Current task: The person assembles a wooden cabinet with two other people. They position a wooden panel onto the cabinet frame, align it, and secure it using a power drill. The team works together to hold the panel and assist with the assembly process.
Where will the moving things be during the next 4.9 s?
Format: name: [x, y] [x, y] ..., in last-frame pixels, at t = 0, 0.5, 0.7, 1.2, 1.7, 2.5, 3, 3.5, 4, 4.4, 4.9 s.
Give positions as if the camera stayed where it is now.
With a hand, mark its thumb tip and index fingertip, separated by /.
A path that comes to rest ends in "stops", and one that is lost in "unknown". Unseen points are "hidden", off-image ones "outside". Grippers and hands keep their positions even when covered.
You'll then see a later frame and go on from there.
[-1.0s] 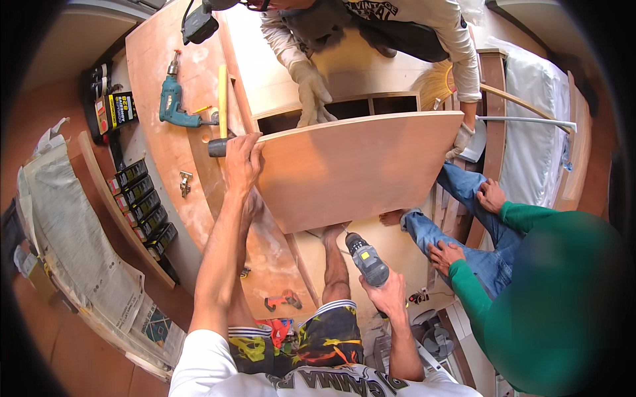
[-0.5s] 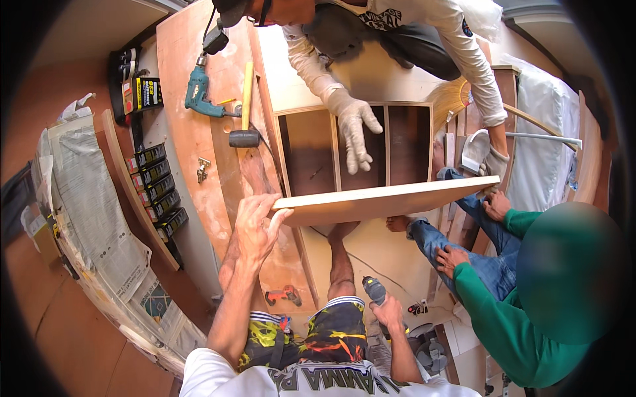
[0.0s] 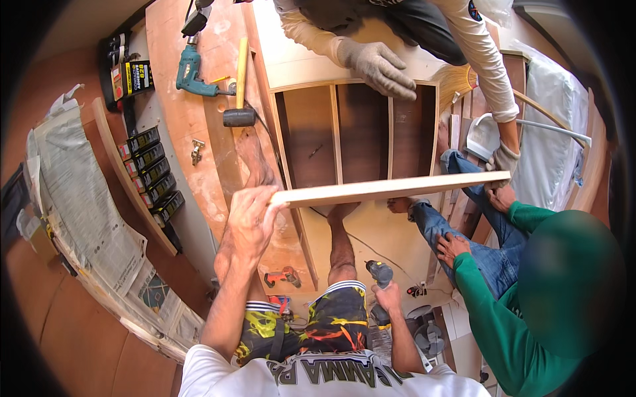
wooden cabinet panel: [383, 192] [366, 145] [363, 142] stops
grey and yellow cordless drill: [381, 277] [377, 268] [379, 270] [376, 275] [366, 260] [329, 225] [342, 207] [260, 140] [202, 45] stops
left hand: [281, 203]/[274, 187] [283, 99]/[277, 92] [286, 93]/[282, 87] [299, 98]/[290, 85] [290, 182]/[284, 164] [293, 207]/[283, 203] [309, 223]/[300, 216] [317, 238]/[314, 224] [297, 210]/[300, 198] [303, 220]/[300, 211] [302, 239]/[297, 222]
right hand: [375, 287]/[380, 286] [371, 275]/[375, 277] [372, 280]/[375, 283] [366, 285]/[368, 288] [356, 269]/[366, 268] [319, 240]/[324, 223] [330, 230]/[337, 211] [251, 163]/[260, 142] [194, 53]/[210, 48] [238, 112]/[243, 95] [390, 274]/[391, 268]

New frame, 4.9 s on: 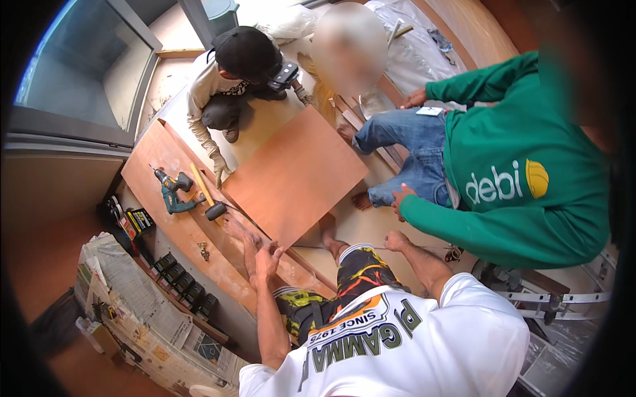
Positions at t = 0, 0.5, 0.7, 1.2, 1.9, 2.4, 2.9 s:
left hand: [281, 249]/[275, 243] [270, 307]/[269, 306] [285, 307]/[285, 307] [312, 313]/[309, 310] [342, 316]/[333, 313] [381, 333]/[375, 331] [402, 339]/[393, 338]
right hand: [385, 245]/[385, 241] [373, 237]/[370, 233] [385, 244]/[381, 241] [399, 265]/[395, 264] [419, 249]/[415, 245] [429, 256]/[425, 253] [427, 272]/[421, 267]

